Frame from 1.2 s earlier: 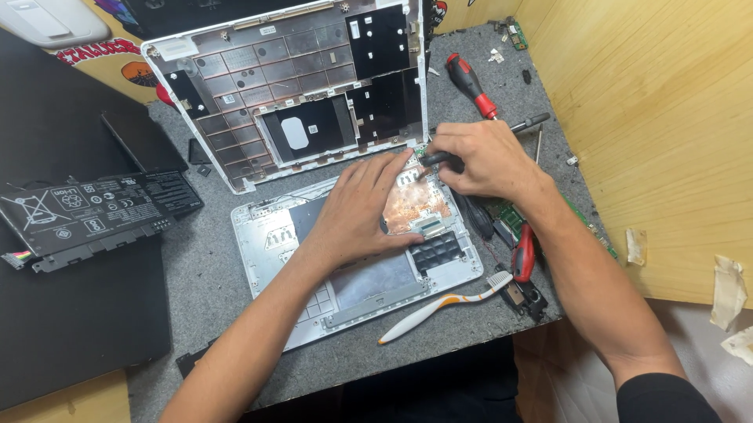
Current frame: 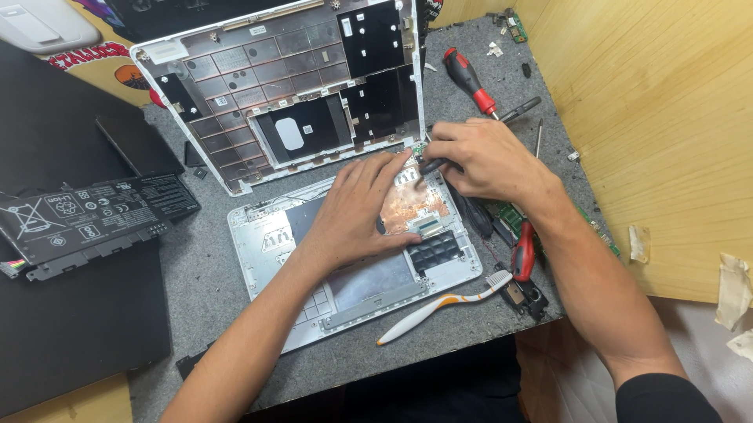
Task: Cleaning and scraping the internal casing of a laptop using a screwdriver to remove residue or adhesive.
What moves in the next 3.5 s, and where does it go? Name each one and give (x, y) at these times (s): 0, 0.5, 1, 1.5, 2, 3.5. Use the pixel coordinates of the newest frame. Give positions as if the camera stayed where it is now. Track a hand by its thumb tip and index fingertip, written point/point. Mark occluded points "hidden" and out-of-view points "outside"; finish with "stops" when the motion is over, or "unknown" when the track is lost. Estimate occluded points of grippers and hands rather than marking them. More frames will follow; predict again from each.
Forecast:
right hand: (445, 163)/(434, 163) (446, 163)/(437, 163) (440, 159)/(437, 165) (442, 164)/(438, 166) (440, 162)/(438, 162) (447, 157)/(449, 154)

